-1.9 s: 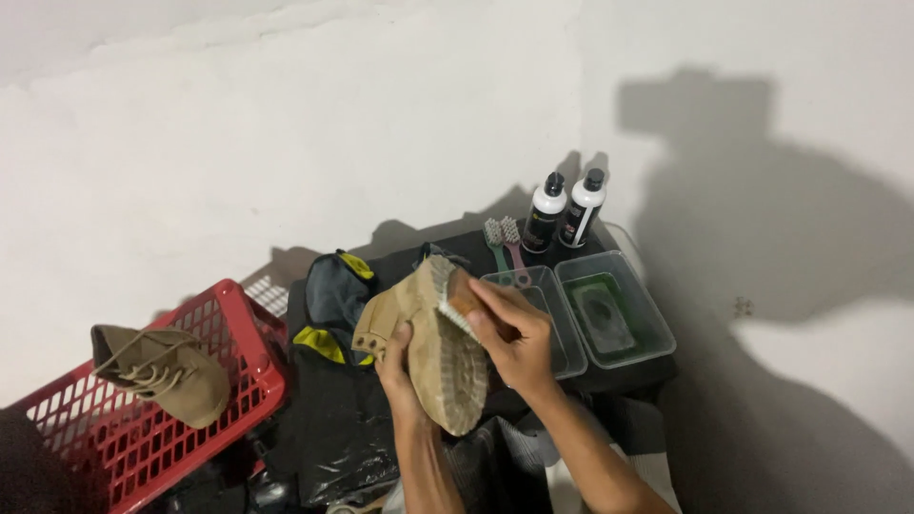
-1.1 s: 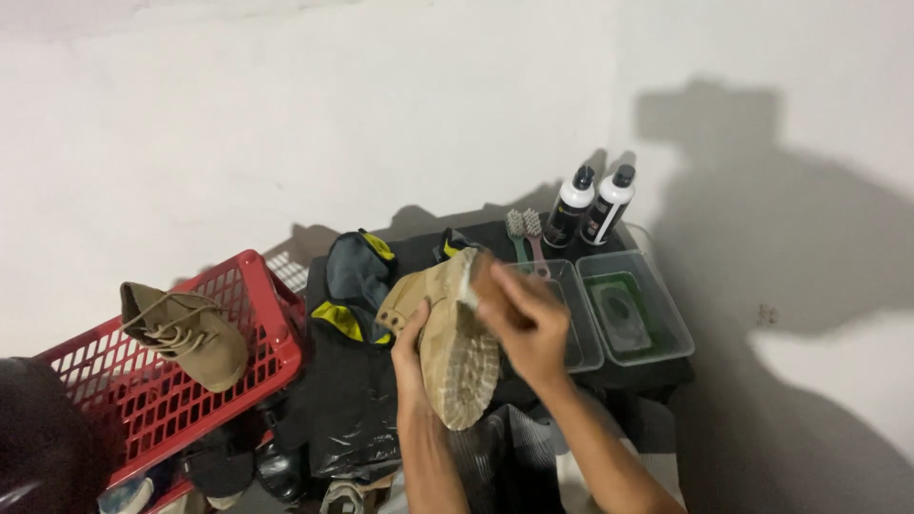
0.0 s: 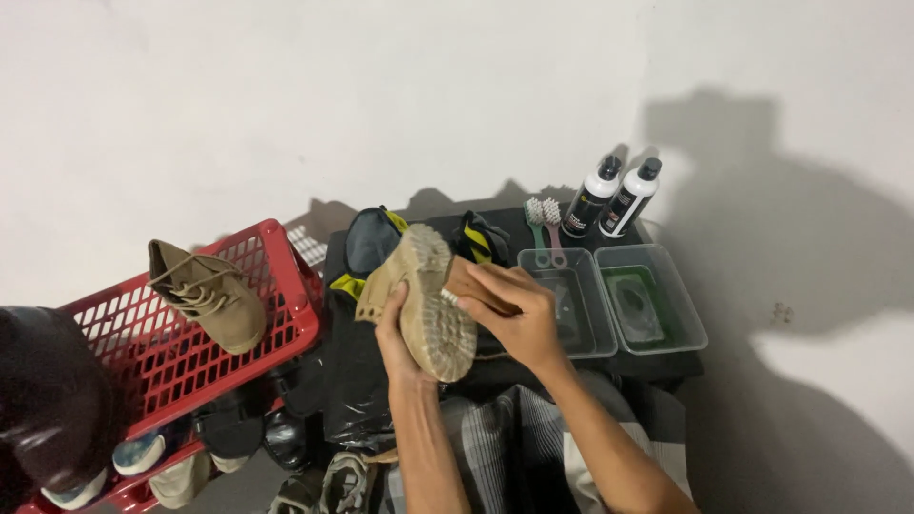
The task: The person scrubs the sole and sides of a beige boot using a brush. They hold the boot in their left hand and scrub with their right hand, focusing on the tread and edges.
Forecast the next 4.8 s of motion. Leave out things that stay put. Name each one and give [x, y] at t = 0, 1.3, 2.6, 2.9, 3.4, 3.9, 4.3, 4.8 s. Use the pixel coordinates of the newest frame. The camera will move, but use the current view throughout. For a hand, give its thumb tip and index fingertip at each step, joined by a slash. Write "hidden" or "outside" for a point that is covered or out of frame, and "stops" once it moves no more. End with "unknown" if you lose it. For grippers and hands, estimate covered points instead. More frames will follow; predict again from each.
beige suede boot: [426, 303] [447, 320] [449, 323] [436, 312] [399, 308] [416, 309] stops
wooden scrub brush with white bristles: [473, 287] [496, 256] [502, 271] [482, 288] [465, 313] [464, 323] [474, 298] [470, 319]
left hand: [404, 272]/[412, 271] [446, 283]/[448, 279] [440, 295]/[448, 284] [423, 283]/[435, 272] [363, 291]/[374, 279] [393, 294]/[408, 282] [406, 286]/[418, 275] [401, 289]/[410, 274]
right hand: [461, 298]/[466, 264] [485, 263]/[503, 229] [488, 285]/[508, 254] [465, 302]/[477, 269] [449, 327]/[456, 290] [449, 344]/[451, 307] [460, 314]/[467, 277] [456, 341]/[456, 304]

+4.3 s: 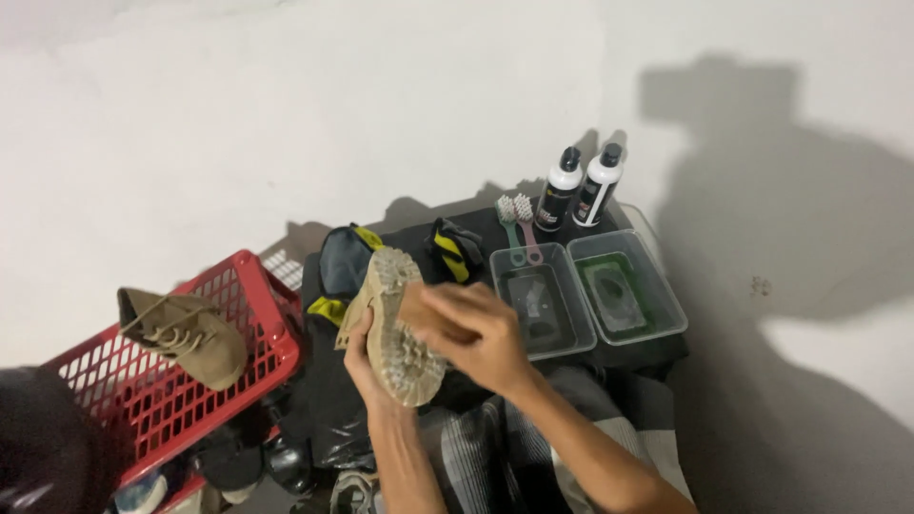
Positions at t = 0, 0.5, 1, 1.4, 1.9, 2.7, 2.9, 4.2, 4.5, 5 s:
wooden scrub brush with white bristles: [430, 314] [425, 337] [435, 336] [424, 331] [420, 357] [416, 311] [405, 316] [416, 363] [417, 342] [421, 346]
right hand: [418, 331]/[420, 294] [414, 359]/[409, 323] [424, 358]/[422, 321] [410, 355]/[416, 309] [407, 389]/[412, 332] [405, 325]/[415, 276] [394, 333]/[400, 284] [402, 384]/[397, 338] [407, 364]/[403, 320] [411, 369]/[404, 328]

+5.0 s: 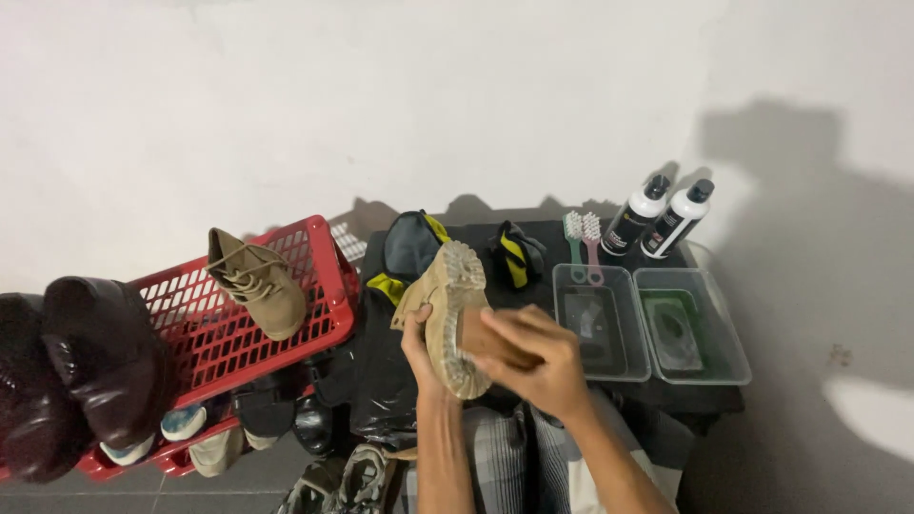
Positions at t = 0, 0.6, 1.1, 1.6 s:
beige suede boot: [451, 314] [461, 316] [470, 320] [485, 333]
wooden scrub brush with white bristles: [491, 340] [499, 322] [510, 308] [541, 291]
left hand: [434, 305]/[449, 295] [444, 294]/[458, 284] [456, 292]/[467, 285] [477, 308]/[479, 292]
right hand: [476, 360]/[479, 319] [486, 337]/[497, 296] [495, 320]/[508, 280] [528, 301]/[549, 265]

